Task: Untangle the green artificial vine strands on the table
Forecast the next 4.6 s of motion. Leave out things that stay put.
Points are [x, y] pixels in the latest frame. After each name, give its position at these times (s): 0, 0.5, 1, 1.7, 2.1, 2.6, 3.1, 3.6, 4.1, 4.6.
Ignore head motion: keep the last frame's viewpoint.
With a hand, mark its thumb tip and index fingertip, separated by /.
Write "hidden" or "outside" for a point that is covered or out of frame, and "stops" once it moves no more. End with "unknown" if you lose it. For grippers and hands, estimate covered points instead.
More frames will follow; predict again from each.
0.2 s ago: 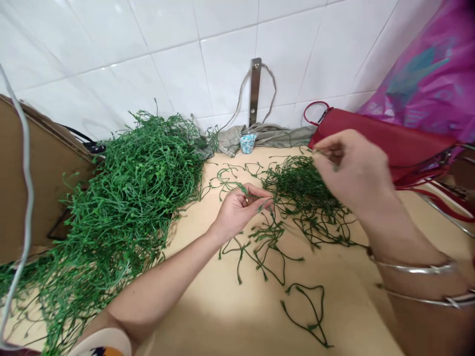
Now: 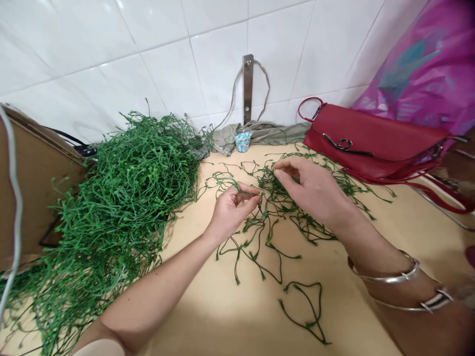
small bunch of green vine strands: [260, 208] [258, 207] [264, 207] [252, 203] [259, 206] [266, 222] [256, 203] [254, 201] stops
left hand: [264, 197]/[258, 195] [262, 198]/[254, 198] [267, 197]/[255, 198] [254, 186]/[250, 186] [261, 192]/[255, 201] [273, 204]/[262, 213] [258, 193]/[249, 191] [256, 191]/[250, 193] [258, 194]/[256, 197] [255, 189]/[257, 193]
right hand: [275, 173]/[272, 173] [264, 197]/[265, 197] [288, 178]/[290, 178] [258, 199]/[260, 202] [271, 202]/[267, 202] [302, 166]/[305, 165] [307, 156]/[309, 145] [261, 194]/[260, 198] [260, 195]/[262, 198] [307, 156]/[307, 152]

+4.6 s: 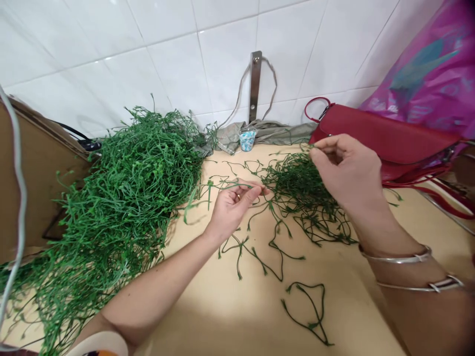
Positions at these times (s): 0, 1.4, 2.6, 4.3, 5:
small bunch of green vine strands: [260, 198] [253, 202] [248, 194] hidden hidden
left hand: [260, 189]/[261, 192] [256, 191]/[247, 199] [252, 187]/[248, 187] [179, 54]/[217, 84] [190, 137]/[183, 125]
right hand: [313, 157]/[313, 153] [253, 197]/[253, 202] [275, 174]/[267, 170] [245, 245]/[234, 226] [262, 216]/[251, 209]

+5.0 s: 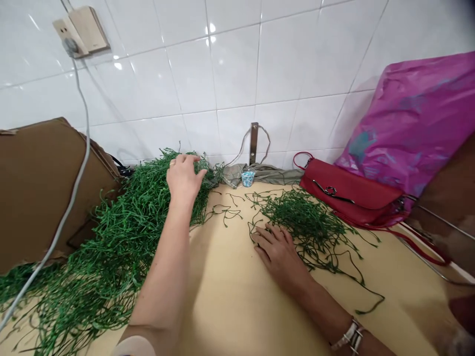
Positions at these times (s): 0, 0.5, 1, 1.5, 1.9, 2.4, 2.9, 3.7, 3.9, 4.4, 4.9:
tangled bunch of green vine strands: hidden hidden hidden hidden [281, 223] [267, 239] [252, 232] [262, 244] [260, 244] [254, 239] [257, 234]
left hand: [206, 172]/[202, 163] [196, 167]/[200, 165] [286, 225]/[295, 228] [210, 193]/[211, 189] [272, 240]/[266, 215] [242, 260]/[244, 261] [255, 225]/[252, 229] [270, 242]/[267, 240] [268, 238]/[262, 230] [254, 220]/[256, 226] [258, 229]/[256, 227]
right hand: [259, 243]/[249, 237] [263, 241]/[254, 236] [263, 236]/[268, 226] unknown

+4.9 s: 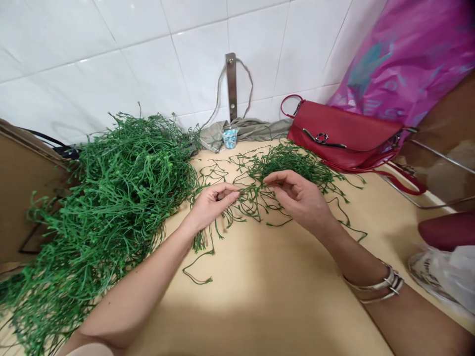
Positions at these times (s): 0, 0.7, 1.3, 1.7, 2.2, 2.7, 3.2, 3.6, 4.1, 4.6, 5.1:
tangled bunch of green vine strands: [243, 201] [245, 214] [245, 203] [242, 213] [246, 205] [249, 214] [237, 220] [242, 215] [241, 217] [245, 215] [241, 218]
left hand: [244, 196]/[242, 193] [248, 198]/[241, 207] [246, 196]/[243, 203] [248, 198]/[244, 209] [247, 197]/[246, 203] [251, 201]/[246, 212] [245, 197]/[243, 208] [247, 198]/[244, 209] [245, 197]/[243, 208] [251, 200]/[247, 211] [246, 194]/[244, 208]
right hand: [270, 190]/[265, 183] [292, 177]/[292, 177] [257, 194]/[253, 194] [281, 186]/[277, 195] [260, 192]/[253, 193] [260, 198]/[266, 201] [290, 176]/[289, 169] [255, 199]/[254, 202] [258, 196]/[257, 203] [261, 195]/[260, 201] [293, 174]/[284, 172]

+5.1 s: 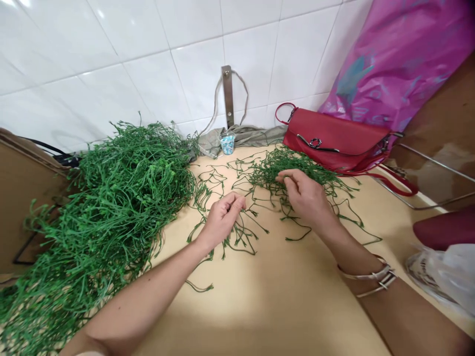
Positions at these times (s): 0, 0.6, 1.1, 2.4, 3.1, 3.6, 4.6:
tangled bunch of green vine strands: [239, 223] [240, 221] [240, 230] [241, 217] [246, 213] [249, 207] [245, 219]
left hand: [243, 199]/[242, 213] [243, 200]/[243, 211] [247, 205]/[244, 219] [241, 201]/[246, 201] [247, 202]/[242, 213] [251, 199]/[248, 210] [250, 208]/[240, 219]
right hand: [288, 178]/[280, 177] [252, 203]/[255, 213] [294, 176]/[287, 183] [250, 201]/[245, 203] [256, 196]/[254, 201] [259, 191]/[252, 191] [251, 208]/[263, 221]

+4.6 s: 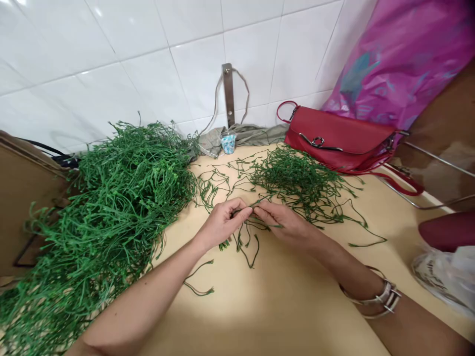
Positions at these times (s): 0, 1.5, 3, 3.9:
tangled bunch of green vine strands: [248, 220] [249, 215] [250, 219] [243, 231]
left hand: [253, 208]/[242, 219] [260, 212]/[248, 219] [257, 211]/[248, 223] [255, 204]/[252, 220]
right hand: [254, 209]/[266, 222] [260, 205]/[256, 210] [261, 207]/[257, 209] [303, 170]/[294, 165]

